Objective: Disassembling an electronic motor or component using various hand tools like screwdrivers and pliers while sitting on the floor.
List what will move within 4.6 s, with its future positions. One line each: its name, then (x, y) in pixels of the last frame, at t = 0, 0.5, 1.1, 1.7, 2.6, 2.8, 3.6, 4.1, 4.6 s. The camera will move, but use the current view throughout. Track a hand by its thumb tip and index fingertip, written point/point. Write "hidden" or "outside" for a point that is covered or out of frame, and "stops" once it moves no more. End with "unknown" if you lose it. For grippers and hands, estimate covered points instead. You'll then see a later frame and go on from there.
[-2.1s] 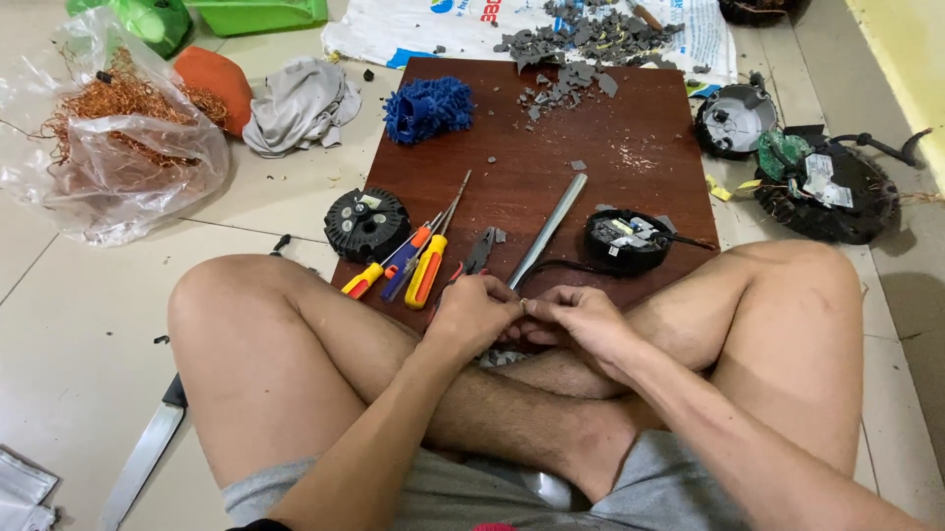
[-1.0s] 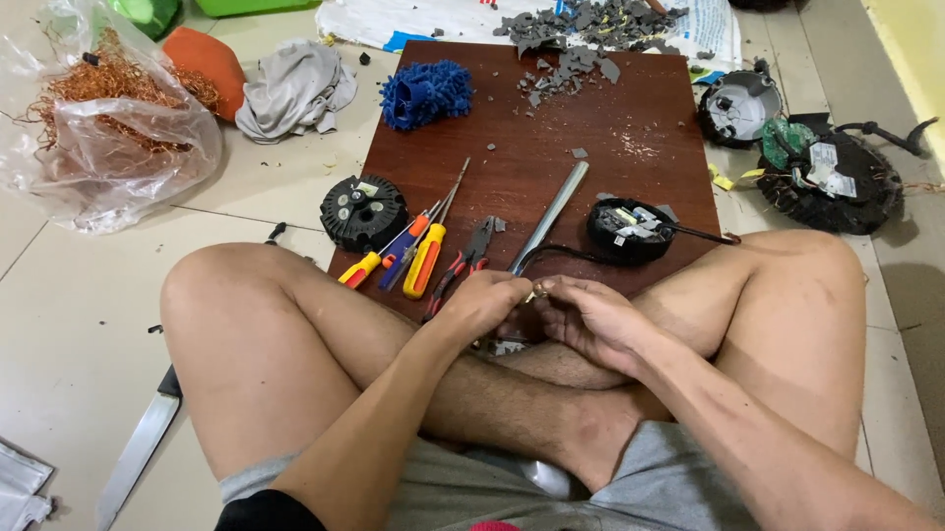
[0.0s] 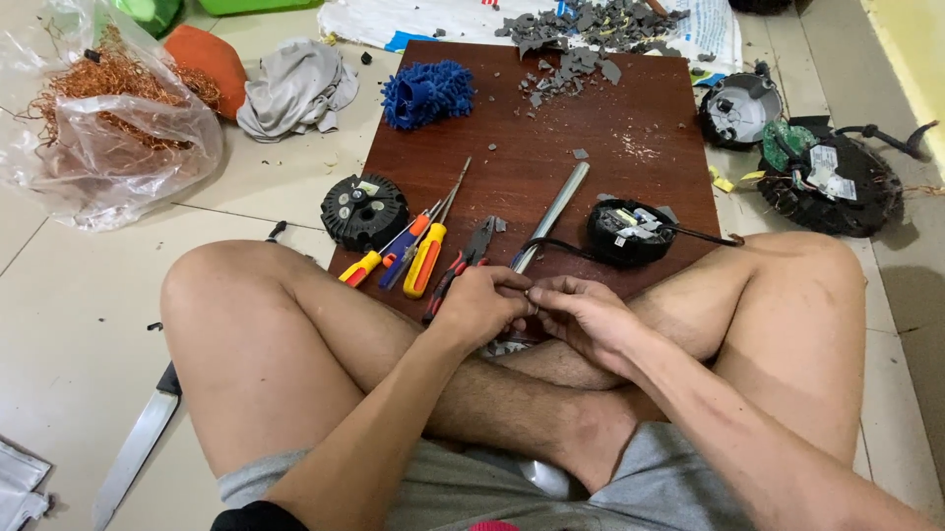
red and black pliers: (467, 261) (467, 261) (467, 261) (467, 261) (467, 261) (477, 243) (518, 254) (528, 261) (524, 264)
small copper wire coil: (529, 295) (529, 299) (529, 287) (526, 285) (514, 280) (543, 263) (569, 245) (562, 251) (555, 264)
round black motor housing with cable: (629, 233) (629, 233) (629, 233) (626, 247) (689, 226) stops
left hand: (531, 312)/(534, 292) (531, 305)/(526, 295) (519, 283)/(525, 289) (521, 288)/(521, 289) (512, 283)/(509, 285) (483, 262)/(476, 259) (488, 279)/(481, 268) (482, 285)/(480, 270) (499, 286)/(493, 263)
right hand: (527, 289)/(533, 286) (531, 299)/(530, 290) (540, 293)/(533, 286) (582, 210)/(561, 196) (515, 294)/(506, 274) (543, 272)/(544, 251) (576, 248)/(577, 239) (576, 245)/(574, 243) (556, 253)/(566, 254)

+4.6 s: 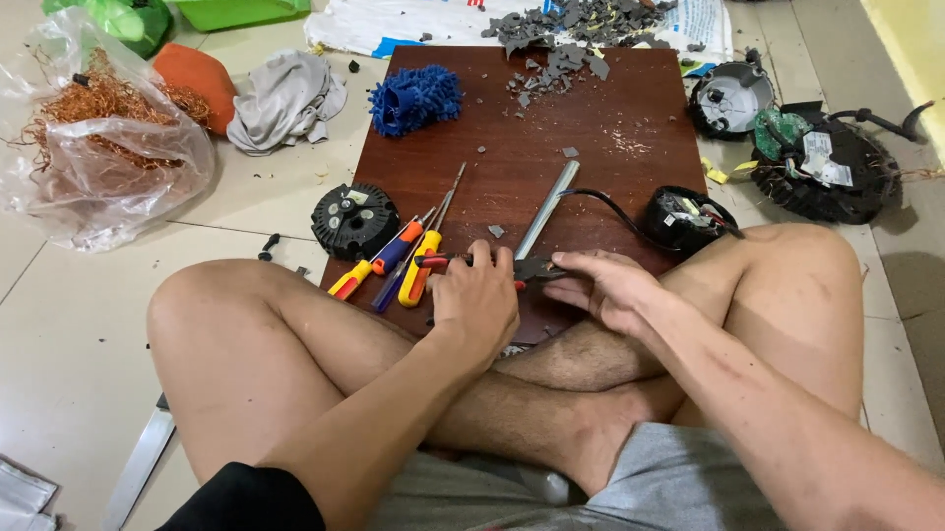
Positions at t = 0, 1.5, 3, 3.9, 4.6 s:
red and black pliers: (514, 270) (521, 233) (542, 265) (537, 264) (529, 225)
small copper wire coil: (552, 265) (526, 197) (576, 249) (577, 257) (536, 188)
left hand: (496, 290)/(490, 266) (548, 255)/(541, 269) (522, 288)/(521, 272) (523, 285)/(520, 268) (545, 259)/(536, 257)
right hand: (552, 254)/(563, 255) (508, 320)/(536, 260) (577, 247)/(580, 255) (579, 256)/(578, 259) (486, 346)/(520, 281)

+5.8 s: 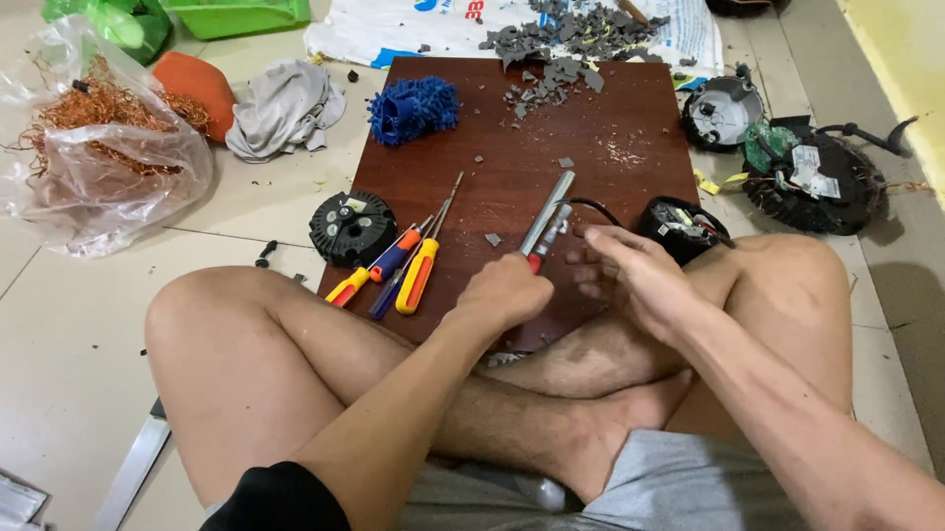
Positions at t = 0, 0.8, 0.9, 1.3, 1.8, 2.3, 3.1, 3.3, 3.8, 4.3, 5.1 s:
red and black pliers: (540, 252) (546, 293) (549, 284) (559, 273) (463, 241) (447, 291) stops
small copper wire coil: (564, 223) (581, 258) (585, 257) (596, 258) (566, 249) (532, 290) (546, 291) (535, 289) (536, 300) (535, 301) (549, 298)
left hand: (531, 288)/(525, 282) (548, 325)/(553, 337) (540, 326)/(540, 335) (562, 319)/(559, 325) (460, 268)/(439, 266) (525, 289)/(522, 284) (524, 290)/(529, 277) (519, 292)/(522, 279) (531, 304)/(532, 304) (526, 296)/(528, 297) (537, 299)/(536, 290)
right hand: (584, 232)/(579, 235) (577, 255)/(578, 268) (577, 256)/(576, 269) (592, 250)/(589, 259) (578, 257)/(573, 260) (546, 295)/(541, 287) (561, 274)/(557, 283) (557, 277)/(555, 262) (542, 301)/(542, 307) (540, 310)/(545, 317) (553, 289)/(549, 300)

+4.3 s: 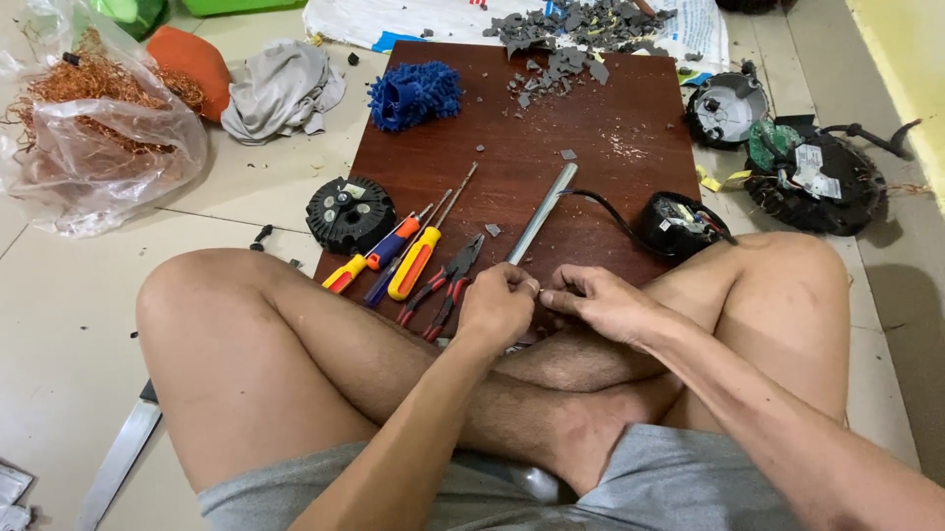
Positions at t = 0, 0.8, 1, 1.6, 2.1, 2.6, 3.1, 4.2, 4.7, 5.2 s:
small copper wire coil: (537, 292) (552, 290) (552, 292) (564, 295) (585, 280) (561, 278) (554, 290) (569, 297) stops
left hand: (529, 287)/(531, 288) (540, 290)/(539, 281) (542, 289)/(541, 283) (549, 290)/(551, 286) (562, 276)/(567, 281) (549, 289)/(552, 291) (543, 288)/(544, 305) (555, 301)/(550, 302) (553, 296)/(553, 299) (547, 276)/(556, 291)
right hand: (542, 302)/(547, 309) (556, 281)/(552, 292) (550, 284)/(549, 300) (563, 287)/(553, 301) (585, 266)/(597, 280) (579, 251)/(574, 251) (553, 302)/(555, 295) (566, 282)/(570, 297) (568, 280)/(570, 294) (568, 278)/(564, 288)

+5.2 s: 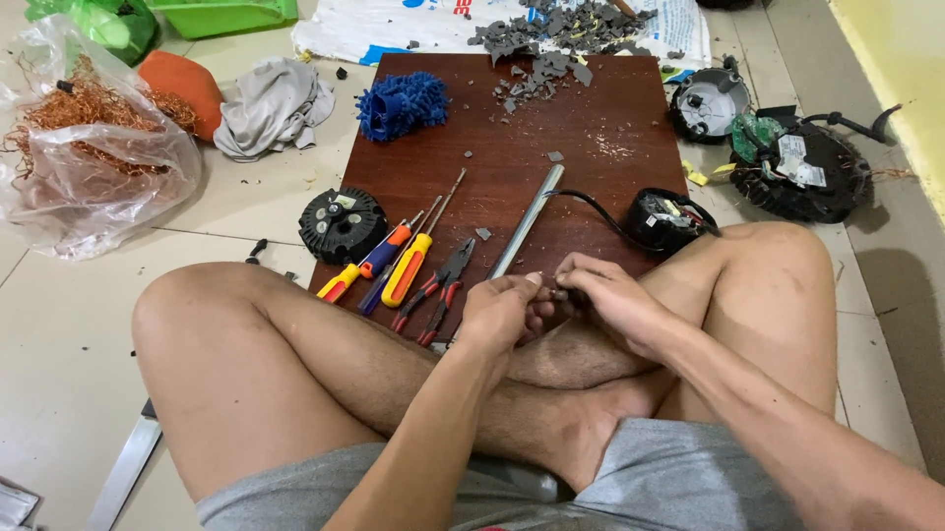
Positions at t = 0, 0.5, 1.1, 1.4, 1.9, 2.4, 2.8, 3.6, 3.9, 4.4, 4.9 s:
small copper wire coil: (557, 291) (542, 301) (553, 294) (548, 285) (536, 280) (548, 288) (545, 292) (556, 290) (558, 294) (555, 291) (550, 296)
left hand: (534, 276)/(544, 290) (533, 296)/(534, 296) (542, 295)/(543, 293) (534, 285)/(537, 288) (522, 275)/(523, 274) (538, 288)/(539, 281) (537, 284)/(544, 277) (553, 282)/(548, 284) (557, 293)/(541, 293) (546, 287)/(547, 284) (544, 280)/(542, 281)
right hand: (555, 277)/(551, 287) (540, 288)/(538, 288) (546, 275)/(540, 281) (555, 277)/(546, 278) (547, 280)/(547, 276) (546, 289)/(552, 273) (552, 280)/(549, 282) (556, 273)/(555, 273) (553, 274)/(557, 278) (554, 275)/(549, 267) (550, 282)/(553, 282)

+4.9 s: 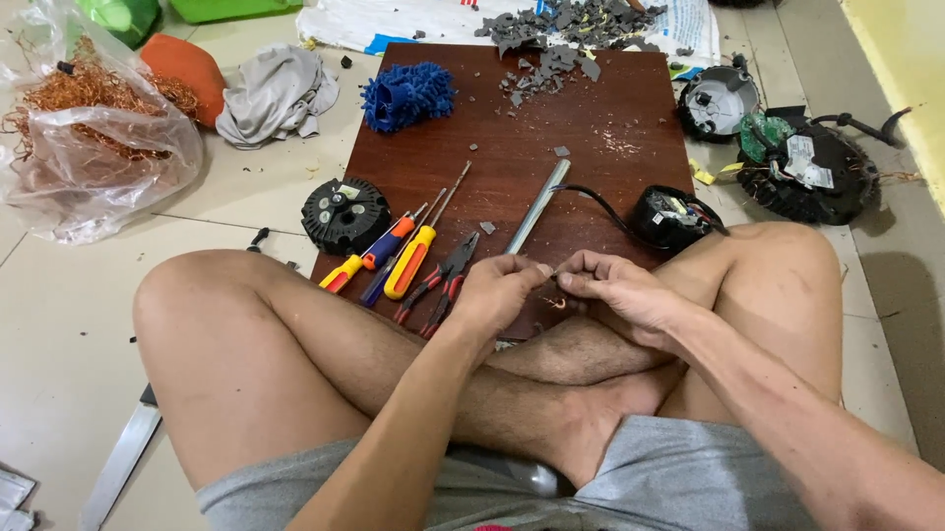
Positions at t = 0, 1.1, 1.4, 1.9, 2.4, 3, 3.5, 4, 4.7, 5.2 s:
left hand: (549, 276)/(547, 277) (549, 289)/(537, 285) (544, 284)/(536, 264) (545, 297)/(548, 286) (555, 286)/(547, 279) (566, 300)/(550, 291) (521, 277)/(520, 281) (518, 293)/(511, 296) (526, 277)/(531, 281) (522, 285)/(528, 286)

